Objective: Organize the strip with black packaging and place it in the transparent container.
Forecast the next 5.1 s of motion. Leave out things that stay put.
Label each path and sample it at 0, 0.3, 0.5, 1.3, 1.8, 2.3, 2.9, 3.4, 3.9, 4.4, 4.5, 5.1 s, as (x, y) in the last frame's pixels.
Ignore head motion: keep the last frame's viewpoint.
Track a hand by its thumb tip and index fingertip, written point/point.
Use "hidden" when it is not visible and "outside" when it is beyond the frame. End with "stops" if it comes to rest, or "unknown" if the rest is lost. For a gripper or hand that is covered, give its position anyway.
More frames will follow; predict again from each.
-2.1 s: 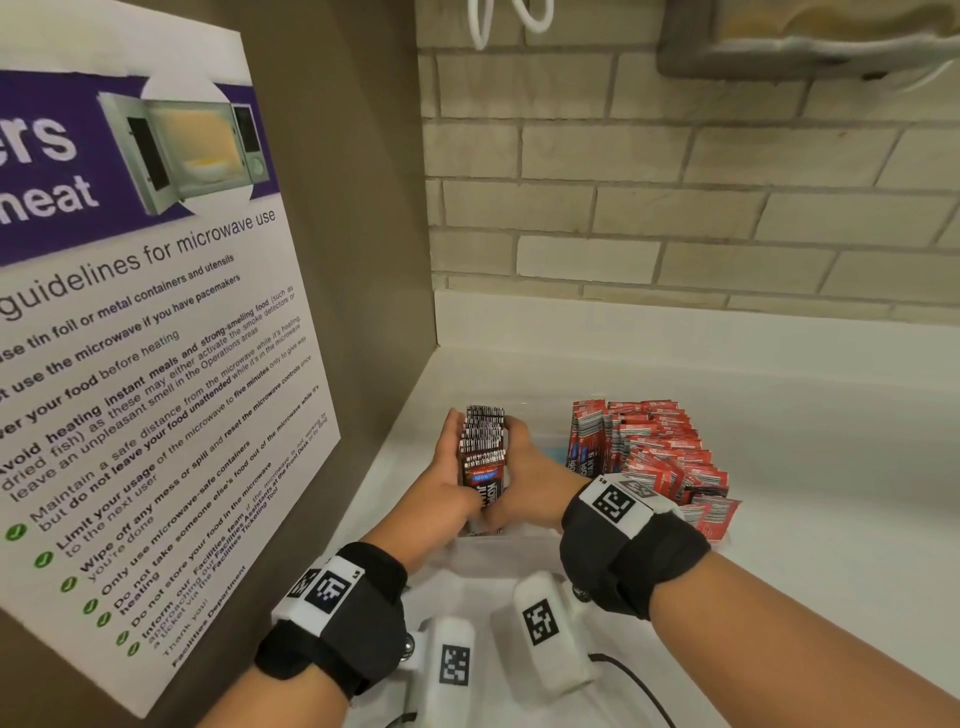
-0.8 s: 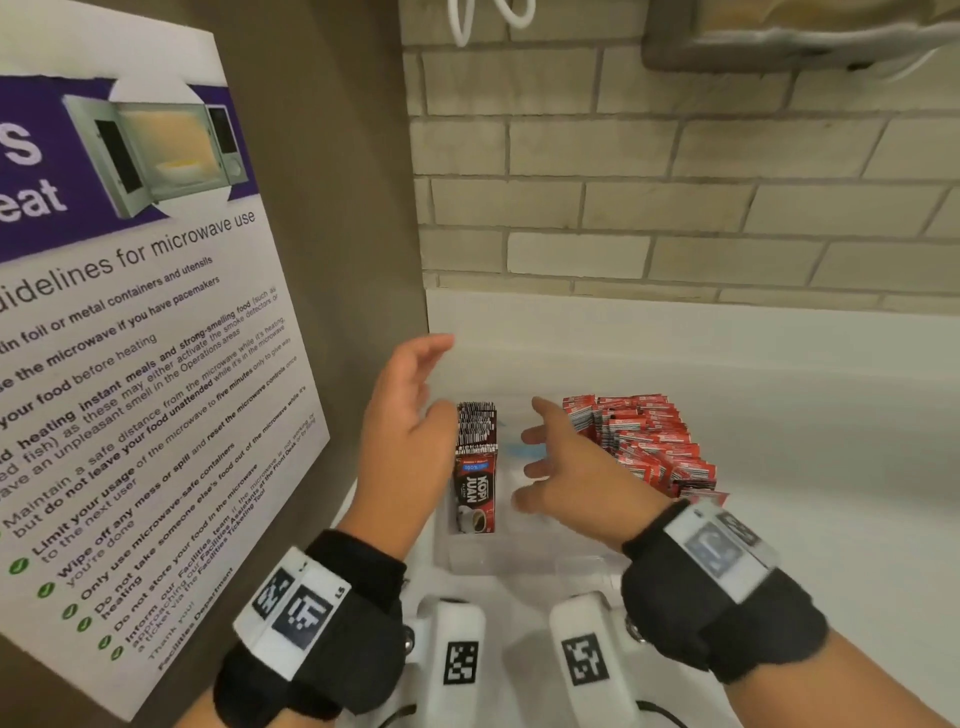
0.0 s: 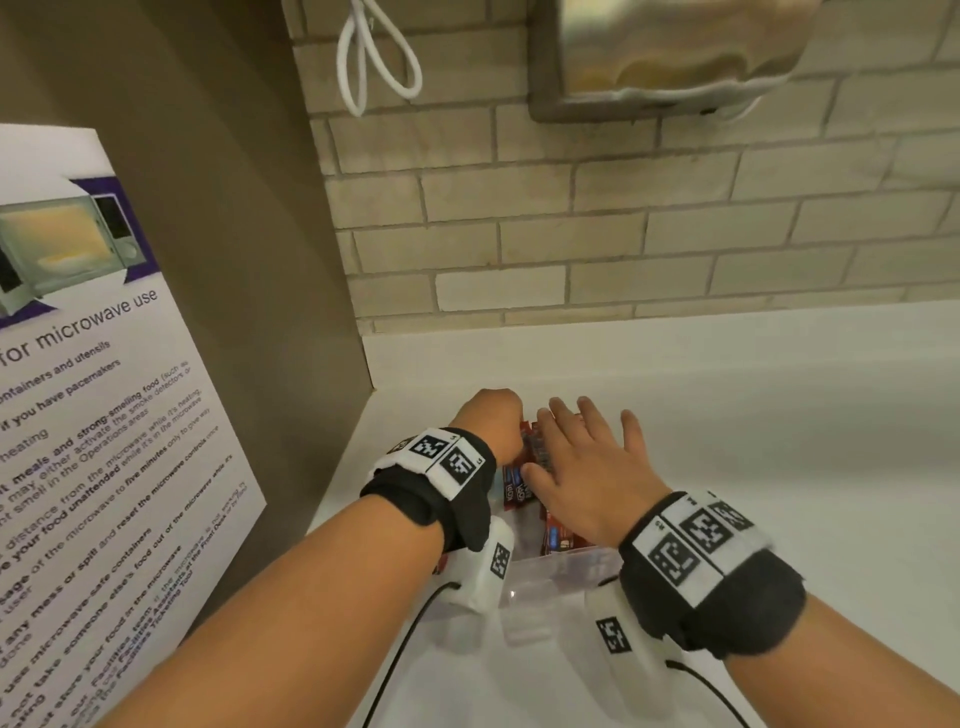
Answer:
first small bunch of red-black sachets: (521, 467) (511, 457) (498, 415) (411, 482) (386, 502) (365, 496) (317, 519) (349, 498) (371, 558) (299, 481) (282, 452) (359, 508)
red-black Kopi Juan sachet: hidden hidden hidden (431, 475) (453, 486) (450, 477) (419, 537) hidden hidden hidden hidden hidden
red-black Kopi Juan sachet: hidden hidden hidden hidden hidden hidden hidden (360, 493) (357, 477) (406, 498) (386, 499) (425, 533)
left hand: (512, 431)/(510, 431) (507, 414)/(502, 415) (497, 373)/(497, 371) (415, 504)/(429, 458) (433, 537)/(433, 484) (434, 547)/(408, 484) (319, 521)/(348, 490) (366, 508)/(384, 477) (371, 500)/(408, 483) (362, 515)/(344, 476) (346, 484)/(320, 448) (410, 554)/(388, 534)
right hand: (523, 456)/(539, 400) (531, 446)/(548, 390) (548, 419)/(531, 353) (426, 491)/(425, 468) (463, 469)/(442, 475) (459, 460)/(461, 400) (434, 528)/(436, 512) (381, 533)/(399, 506) (373, 530)/(363, 504) (430, 490)/(421, 465) (431, 497)/(421, 491) (440, 547)/(446, 546)

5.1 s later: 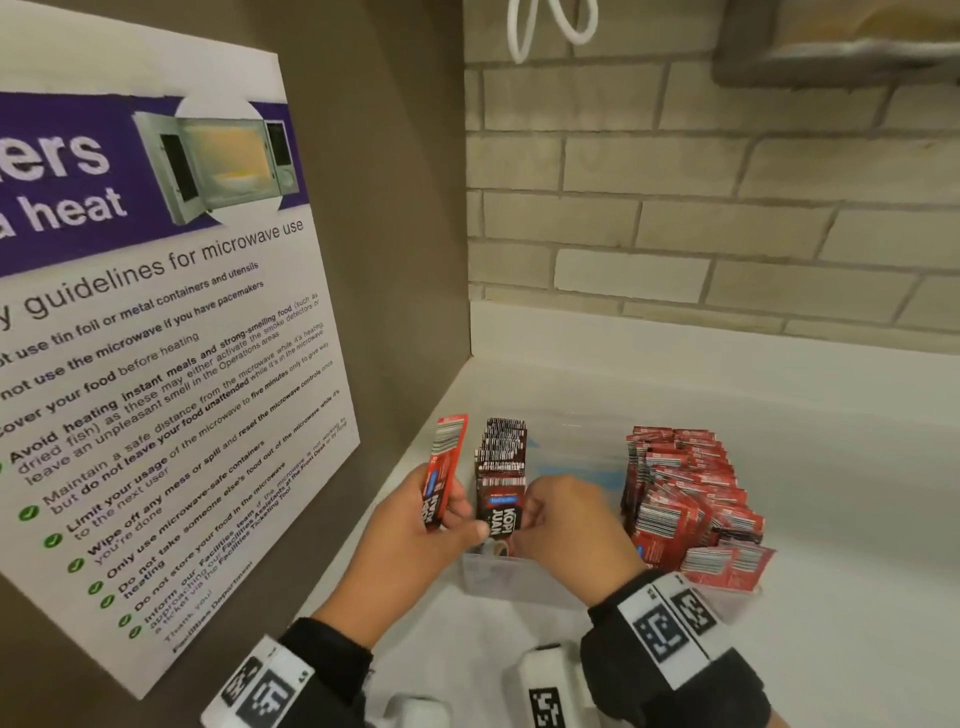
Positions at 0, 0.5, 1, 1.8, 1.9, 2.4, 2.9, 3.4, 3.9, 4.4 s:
row of black coffee sachets: (501, 464) (501, 464) (501, 464) (501, 464) (501, 464) (486, 482) (492, 474) (494, 473) (495, 478) (480, 489)
first small bunch of red-black sachets: (442, 470) (420, 464) (416, 471) (508, 501) (499, 502) hidden hidden hidden hidden hidden
left hand: (482, 529)/(465, 503) (430, 492)/(450, 473) (429, 465)/(444, 477) (472, 515)/(468, 436) (487, 541)/(474, 450) (487, 538)/(497, 452) (499, 530)/(485, 441) (487, 542)/(478, 438) (485, 530)/(469, 435) (533, 495)/(573, 476)
right hand: (512, 530)/(520, 532) (518, 521)/(535, 523) (519, 448)/(498, 416) (521, 540)/(529, 525) (515, 539)/(527, 531) (490, 524)/(500, 511) (482, 522)/(521, 467) (476, 537)/(515, 464) (513, 553)/(527, 465) (713, 478)/(689, 471)

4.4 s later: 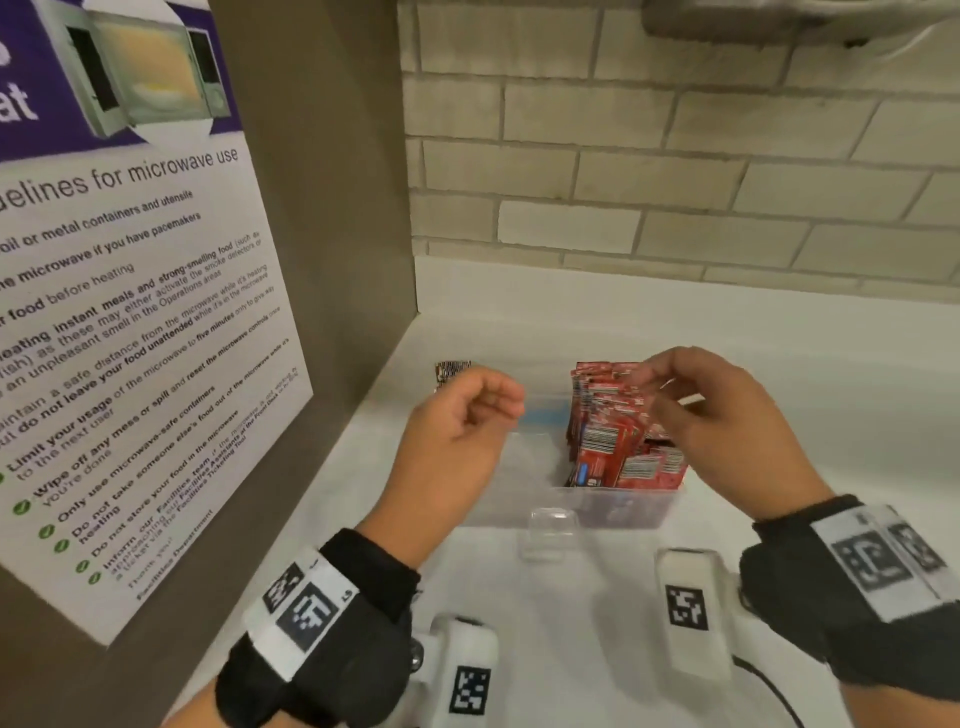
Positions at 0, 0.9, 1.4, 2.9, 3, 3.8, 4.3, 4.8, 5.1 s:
second small bunch of red-black sachets: (600, 455) (613, 452) (618, 426) (360, 347) (363, 348) (329, 385) (349, 403) (405, 391) (411, 401)
red-black Kopi Juan sachet: hidden hidden hidden (501, 360) (507, 373) (460, 451) (450, 458) hidden hidden
left hand: (491, 424)/(528, 400) (591, 452)/(591, 420) (592, 401)/(604, 384) (392, 363)/(389, 331) (390, 359)/(386, 329) (339, 391)/(350, 369) (367, 416)/(373, 378) (421, 406)/(434, 367) (423, 393)/(450, 369)
right hand: (648, 395)/(628, 388) (642, 468)/(627, 467) (630, 368)/(625, 370) (537, 375)/(531, 348) (556, 353)/(524, 331) (480, 429)/(476, 424) (464, 436)/(482, 408) (419, 452)/(431, 406) (441, 429)/(432, 393)

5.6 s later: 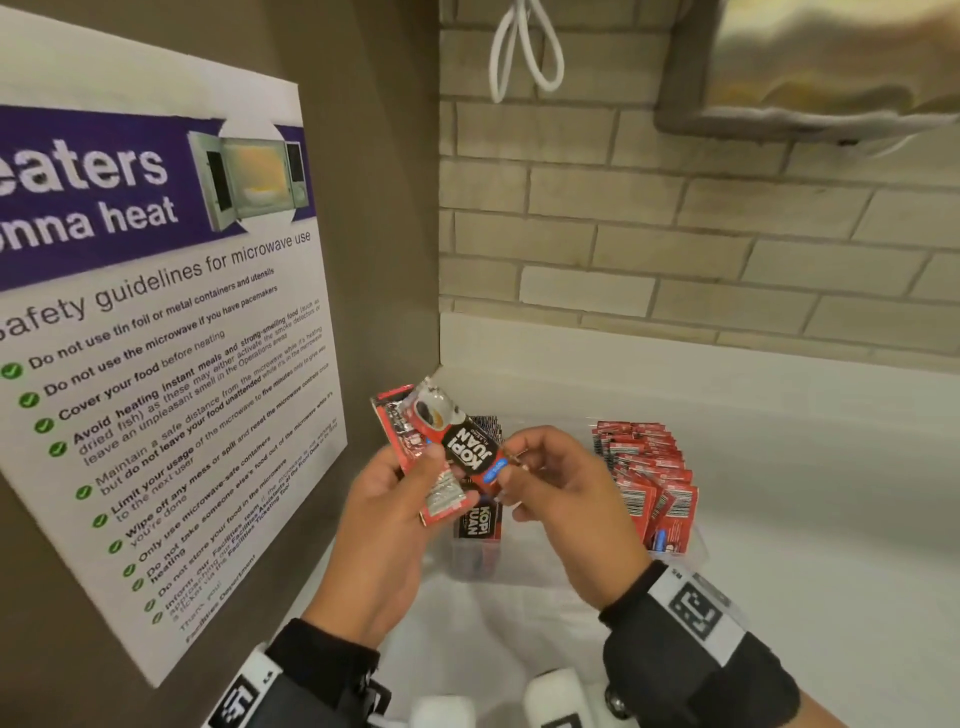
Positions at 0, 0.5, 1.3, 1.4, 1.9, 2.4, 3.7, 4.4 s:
row of black coffee sachets: (480, 507) (480, 507) (480, 507) (480, 507) (480, 507) (480, 507) (487, 463) (505, 448)
second small bunch of red-black sachets: (415, 455) (397, 458) (409, 460) (407, 460) (414, 474) (494, 458) hidden hidden
red-black Kopi Juan sachet: (461, 438) (504, 431) (479, 510) (479, 510) hidden hidden hidden hidden
left hand: (441, 447)/(457, 434) (429, 460)/(429, 438) (419, 470)/(430, 437) (410, 460)/(427, 431) (408, 439)/(451, 419) (491, 450)/(478, 413) (445, 410)/(474, 404) (405, 405)/(440, 390)
right hand: (499, 472)/(497, 458) (529, 404)/(536, 383) (495, 467)/(495, 446) (501, 460)/(495, 445) (435, 515)/(451, 482) (502, 438)/(503, 430) (519, 403)/(478, 427) (533, 400)/(509, 410)

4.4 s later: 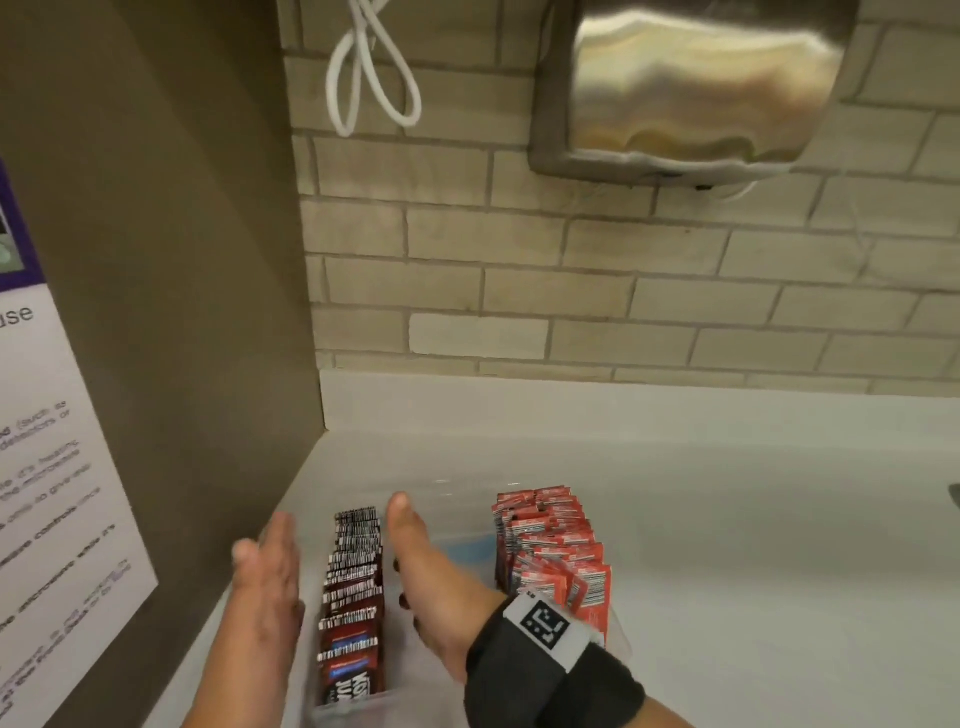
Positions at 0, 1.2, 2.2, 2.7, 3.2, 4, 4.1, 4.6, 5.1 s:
thick bunch of red-black sachets: hidden (541, 609) (506, 553) (504, 519) (488, 577) (448, 563) (467, 537) (485, 493) (429, 487)
left hand: (232, 526)/(294, 488) (552, 629)/(550, 569) (498, 526)/(505, 487) (516, 565)/(543, 467) (546, 524)/(500, 446) (430, 459)/(422, 434) (444, 437)/(444, 412) (487, 436)/(461, 361) (443, 473)/(502, 445)
right hand: (411, 491)/(390, 498) (576, 577)/(542, 552) (541, 584)/(518, 525) (489, 561)/(473, 514) (498, 617)/(433, 523) (476, 680)/(460, 565) (494, 628)/(484, 525) (531, 563)/(504, 510) (513, 602)/(501, 474)

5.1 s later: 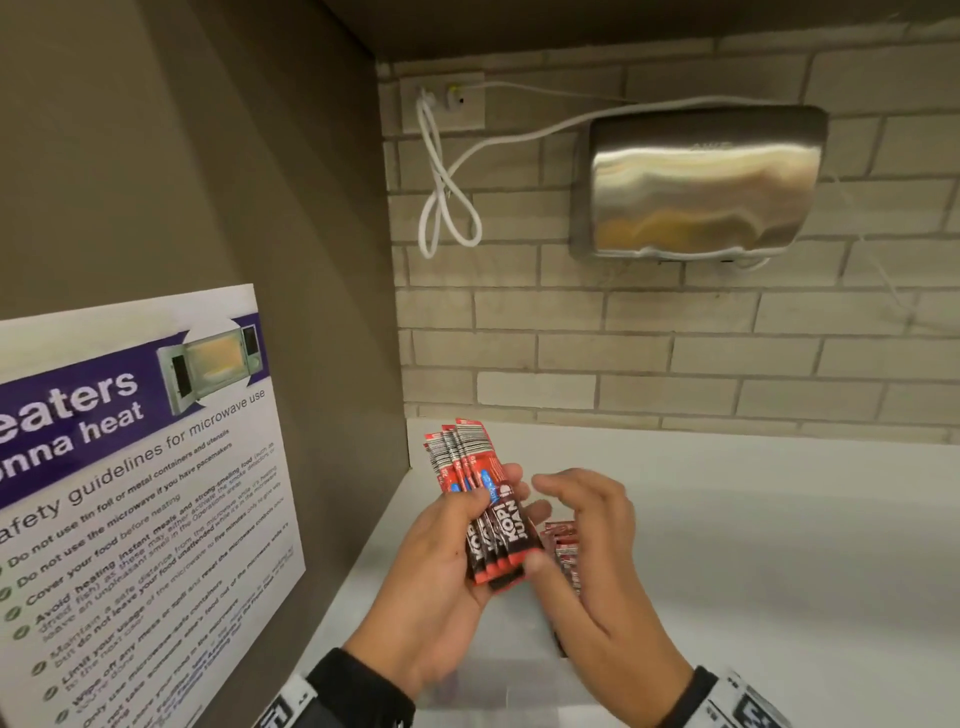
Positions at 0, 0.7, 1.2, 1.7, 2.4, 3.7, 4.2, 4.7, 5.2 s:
thick bunch of red-black sachets: (482, 501) (450, 494) (454, 489) (420, 464) (294, 537) (390, 521) (383, 507) (371, 501) (394, 523)
red-black Kopi Juan sachet: hidden (494, 481) (511, 512) (486, 492) (476, 556) hidden hidden (475, 570) (475, 570)
red-black Kopi Juan sachet: hidden hidden hidden hidden hidden (413, 516) (423, 495) (455, 493) (494, 468)
left hand: (490, 493)/(529, 476) (494, 504)/(504, 480) (501, 515)/(502, 485) (459, 474)/(451, 446) (334, 531)/(323, 500) (426, 524)/(432, 502) (428, 495)/(444, 479) (418, 487)/(429, 465) (438, 521)/(435, 500)
right hand: (526, 567)/(516, 489) (481, 539)/(480, 498) (522, 473)/(517, 433) (485, 533)/(509, 519) (487, 534)/(486, 531) (416, 564)/(427, 536) (430, 550)/(420, 495) (484, 537)/(483, 520) (509, 452)/(517, 433)

